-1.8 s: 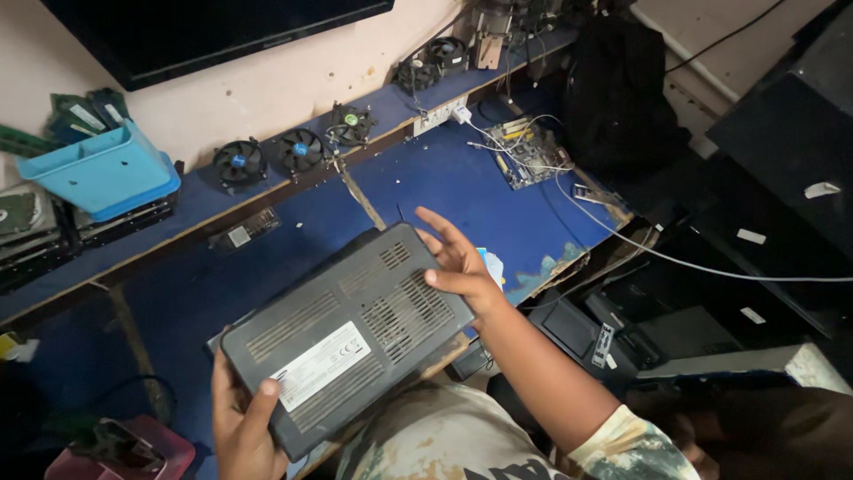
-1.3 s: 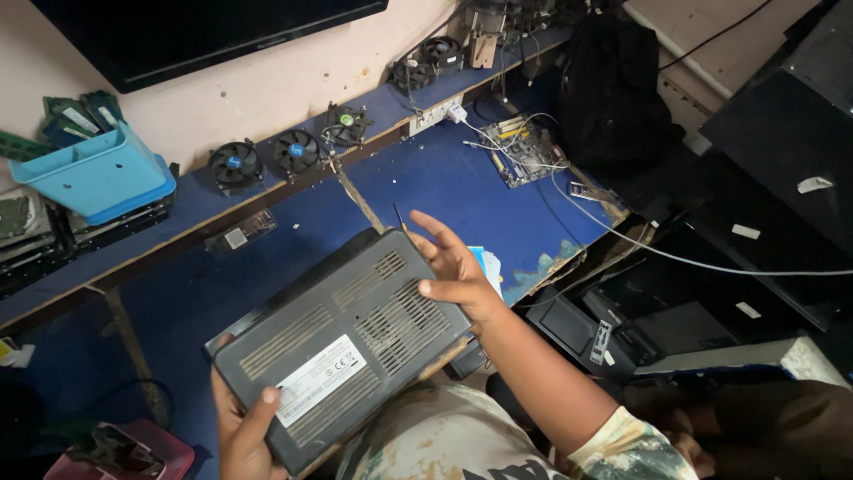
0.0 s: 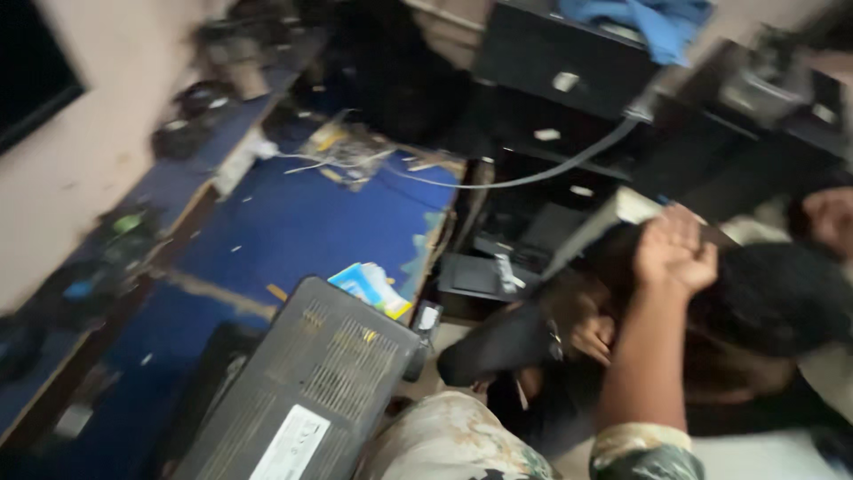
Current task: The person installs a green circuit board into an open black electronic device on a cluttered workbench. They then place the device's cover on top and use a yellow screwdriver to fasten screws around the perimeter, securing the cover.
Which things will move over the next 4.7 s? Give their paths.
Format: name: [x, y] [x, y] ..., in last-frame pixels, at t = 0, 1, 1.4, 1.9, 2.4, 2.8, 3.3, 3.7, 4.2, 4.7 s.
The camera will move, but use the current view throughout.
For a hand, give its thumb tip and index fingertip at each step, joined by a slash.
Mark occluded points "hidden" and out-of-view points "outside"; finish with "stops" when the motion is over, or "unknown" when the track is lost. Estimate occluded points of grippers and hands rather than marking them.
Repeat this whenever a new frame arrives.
black vented cover with white label: [293, 407] [491, 274] [513, 280] [503, 278] [342, 293] [129, 473] outside outside outside outside
blue and yellow snack packet: [371, 289] [371, 289] [371, 289] [371, 289] [371, 289] [371, 289] [371, 289] [371, 289] [284, 303] [328, 256]
left hand: [232, 420]/[181, 406] [430, 282]/[413, 238] [450, 281]/[447, 249] [440, 282]/[438, 250] [274, 350]/[244, 310] outside outside outside outside outside
right hand: [714, 245]/[694, 208] [838, 265]/[796, 221] outside outside [530, 176]/[510, 173] [275, 266]/[278, 277] [265, 314]/[269, 312] [270, 316]/[270, 313] [291, 333]/[284, 325] [326, 298]/[313, 291]

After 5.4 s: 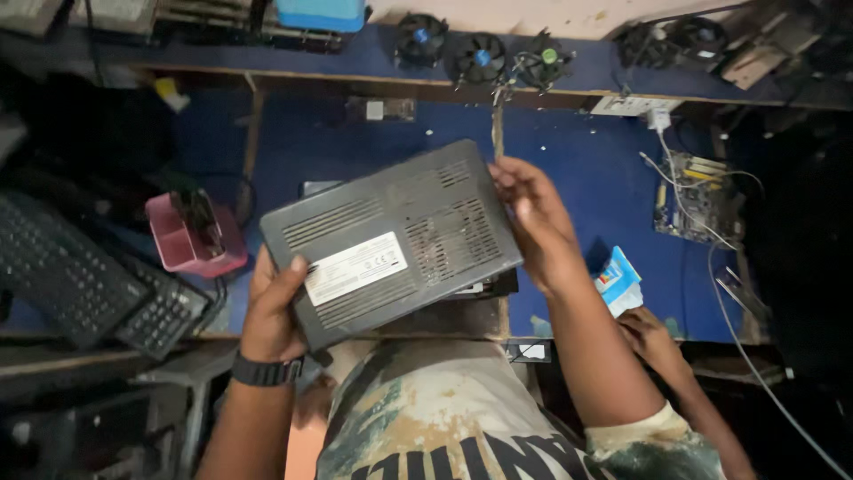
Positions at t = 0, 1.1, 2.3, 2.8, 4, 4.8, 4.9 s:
black vented cover with white label: [389, 243] [421, 234] [424, 242] [423, 239] [421, 243] [411, 243] [410, 241]
left hand: [302, 261]/[304, 227] [304, 194]/[337, 175] [319, 215]/[336, 188] [332, 225]/[336, 190] [336, 228]/[332, 194] [333, 228]/[328, 192] [330, 229]/[325, 194]
right hand: [521, 204]/[510, 169] [512, 216]/[524, 195] [497, 229]/[516, 207] [494, 229]/[511, 208] [492, 231]/[508, 207] [493, 232]/[496, 214] [501, 235]/[502, 214]

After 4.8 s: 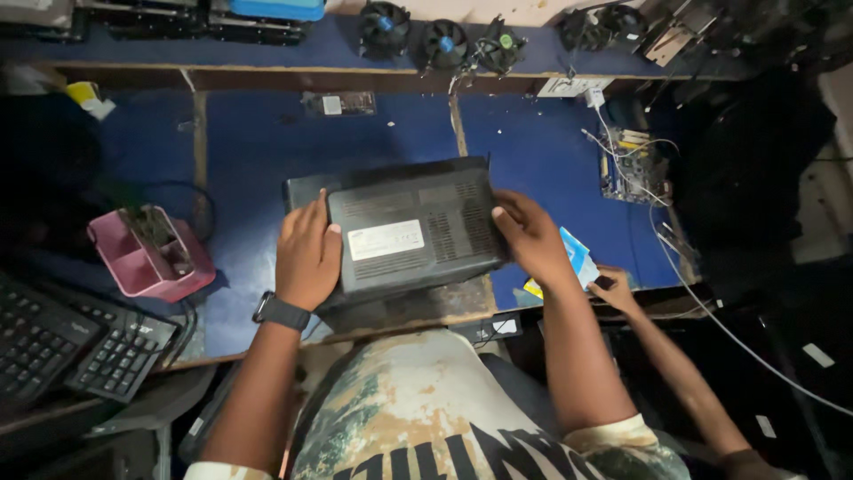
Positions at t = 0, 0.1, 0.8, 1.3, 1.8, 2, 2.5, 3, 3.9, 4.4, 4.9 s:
black vented cover with white label: [416, 232] [414, 230] [408, 237] [419, 232] [416, 237] [420, 239] [420, 238] [416, 235] [396, 221] [398, 222] [408, 227]
black electronic device body: [397, 237] [397, 237] [409, 231] [418, 225] [414, 230] [415, 230] [411, 236] [401, 230] [372, 229] [372, 227] [386, 232]
left hand: [334, 228]/[322, 192] [331, 230]/[319, 193] [381, 235]/[319, 190] [386, 233]/[328, 190] [382, 237]/[323, 194] [356, 224]/[312, 195] [358, 231]/[324, 195] [299, 275]/[281, 256] [353, 278]/[292, 249] [357, 282]/[296, 234] [378, 272]/[365, 246]
right hand: [495, 210]/[493, 193] [503, 212]/[498, 193] [480, 278]/[490, 257] [489, 273]/[497, 234] [485, 275]/[501, 231] [486, 245]/[505, 202] [448, 217]/[454, 175] [423, 216]/[428, 175] [323, 197]/[319, 192] [324, 195]/[323, 184] [363, 270]/[363, 247]

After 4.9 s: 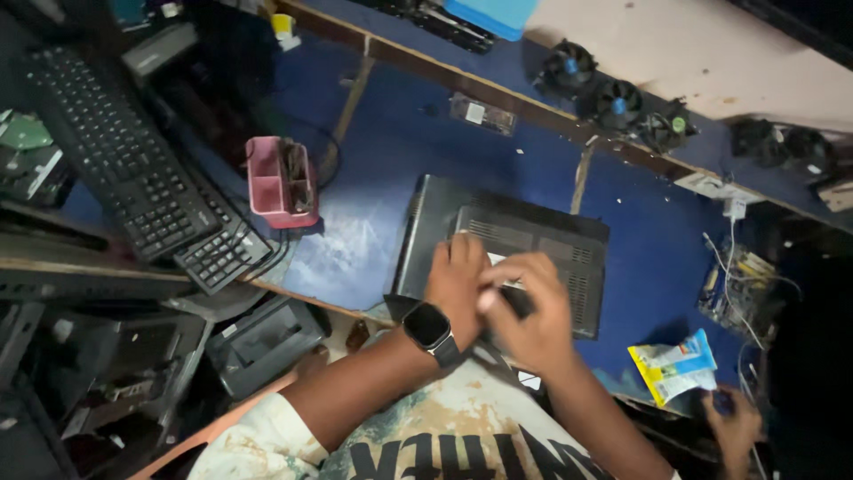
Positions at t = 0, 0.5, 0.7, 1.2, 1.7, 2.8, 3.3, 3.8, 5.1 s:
black vented cover with white label: [526, 267] [519, 268] [523, 269] [544, 272] [545, 269] [533, 274] [538, 269] [547, 270] [537, 272]
black electronic device body: [500, 259] [518, 260] stops
left hand: [478, 295]/[475, 264] [503, 282]/[472, 247] [503, 277]/[472, 244] [551, 274]/[524, 218] [550, 271]/[533, 215] [549, 277]/[525, 219] [545, 277]/[525, 219] [532, 261]/[515, 210] [497, 246]/[493, 230]
right hand: [483, 297]/[492, 275] [478, 380]/[489, 325] [483, 381]/[492, 329] [579, 275]/[622, 241] [580, 272]/[607, 240] [581, 281]/[610, 246] [553, 279]/[587, 237] [572, 277]/[601, 238] [588, 300]/[585, 294]

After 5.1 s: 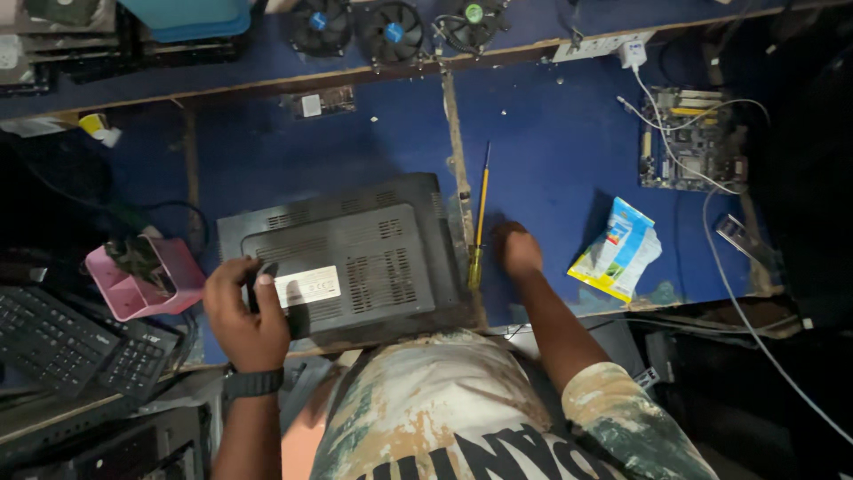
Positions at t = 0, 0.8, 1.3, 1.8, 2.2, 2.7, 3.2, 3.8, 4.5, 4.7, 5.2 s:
long yellow screwdriver: [481, 217] [481, 217] [481, 217] [481, 214] [495, 206] [568, 263] [499, 341] [486, 340] [478, 342] [473, 338] [463, 342]
small screw: hidden [452, 335] [444, 342] hidden hidden hidden [330, 254] stops
left hand: [263, 277]/[254, 263] [437, 348]/[447, 321] [434, 357]/[437, 345] [388, 352]/[388, 337] [352, 337]/[360, 322] [324, 282]/[324, 272] [318, 262]/[314, 242] [324, 263]/[320, 241] [324, 265]/[321, 245] [327, 268]/[323, 245] [328, 271]/[325, 249]
right hand: [499, 238]/[495, 233] [471, 331]/[474, 308] [472, 324]/[471, 312] [465, 255]/[486, 249] [494, 236]/[499, 234] [613, 352]/[623, 324] [586, 429]/[593, 389] [560, 419]/[568, 382] [555, 414]/[553, 391] [559, 406]/[552, 389] [557, 413]/[543, 407]

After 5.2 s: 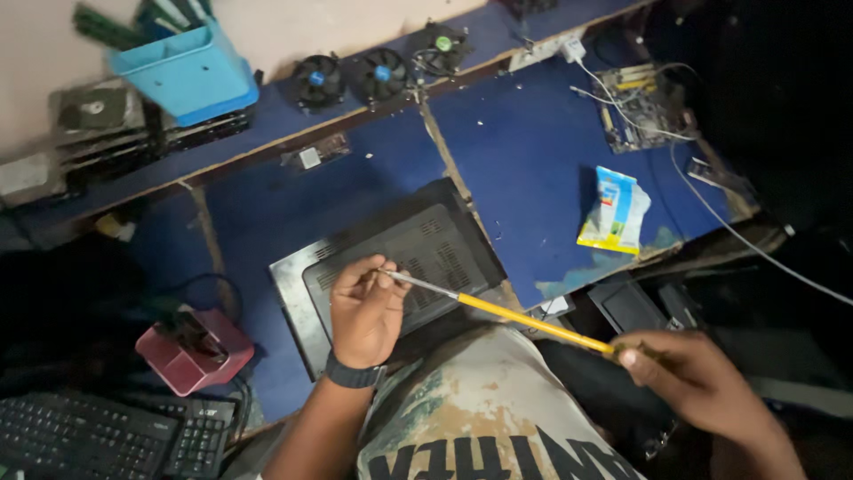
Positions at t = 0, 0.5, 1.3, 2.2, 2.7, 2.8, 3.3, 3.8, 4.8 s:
black vented cover with white label: [389, 273] [389, 273] [389, 273] [345, 282] [344, 267] [352, 261] [368, 238] stops
black electronic device body: [386, 273] [386, 273] [386, 273] [360, 277] [360, 263] [366, 259] [377, 238] stops
long yellow screwdriver: [520, 317] [514, 315] [526, 292] [547, 267] [527, 316] [528, 322] [523, 337] [511, 332] [522, 339]
small screw: [378, 269] [375, 272] [403, 249] [426, 240] [409, 297] [416, 298] [420, 293] [406, 285] [412, 295]
left hand: [385, 282]/[378, 262] [380, 283]/[375, 266] [454, 297]/[430, 252] [347, 343]/[378, 304] [344, 331]/[362, 275] [346, 327]/[350, 269] [478, 334]/[472, 312] [470, 317]/[468, 305] [469, 326]/[468, 315]
right hand: [625, 357]/[609, 358] [602, 353]/[601, 332] [599, 327]/[596, 316] [615, 302]/[613, 287] [595, 346]/[593, 334] [596, 357]/[594, 346] [574, 383]/[571, 375] [562, 377]/[562, 373] [565, 386]/[565, 378]

